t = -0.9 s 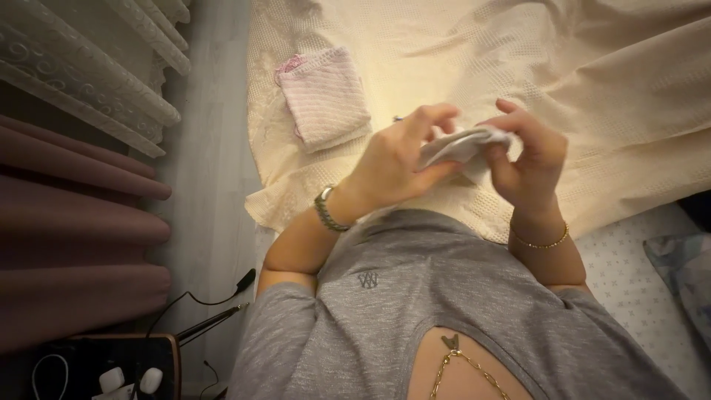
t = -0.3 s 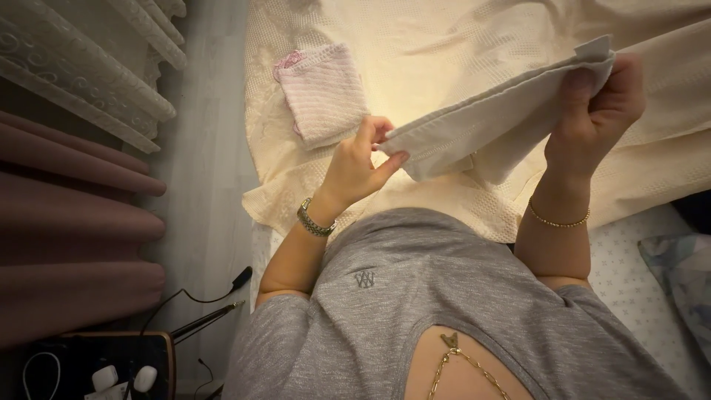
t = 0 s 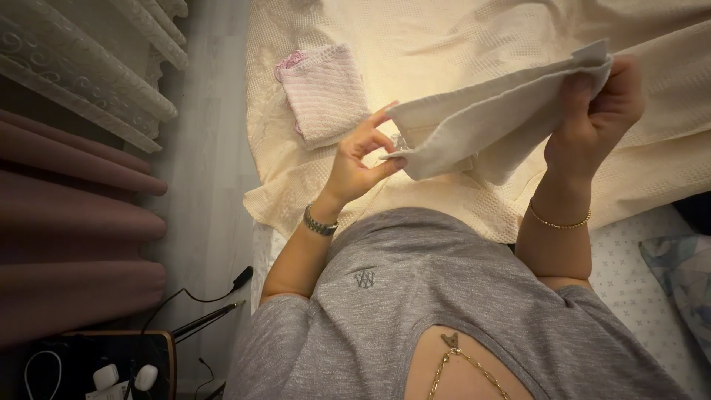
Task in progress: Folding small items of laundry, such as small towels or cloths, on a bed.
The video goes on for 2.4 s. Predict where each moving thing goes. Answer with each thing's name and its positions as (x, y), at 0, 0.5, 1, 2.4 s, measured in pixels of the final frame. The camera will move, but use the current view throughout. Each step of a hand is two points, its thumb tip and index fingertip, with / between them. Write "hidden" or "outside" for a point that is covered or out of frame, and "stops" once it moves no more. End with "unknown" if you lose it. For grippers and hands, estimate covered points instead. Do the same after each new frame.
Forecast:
small white towel: (494, 124) (471, 142) (466, 158) (431, 181)
left hand: (402, 156)/(389, 150) (385, 139)/(376, 130) (377, 147)/(359, 137) (361, 167)/(379, 160)
right hand: (582, 71)/(581, 85) (585, 105)/(599, 93) (571, 158)/(586, 152) (517, 174)/(478, 178)

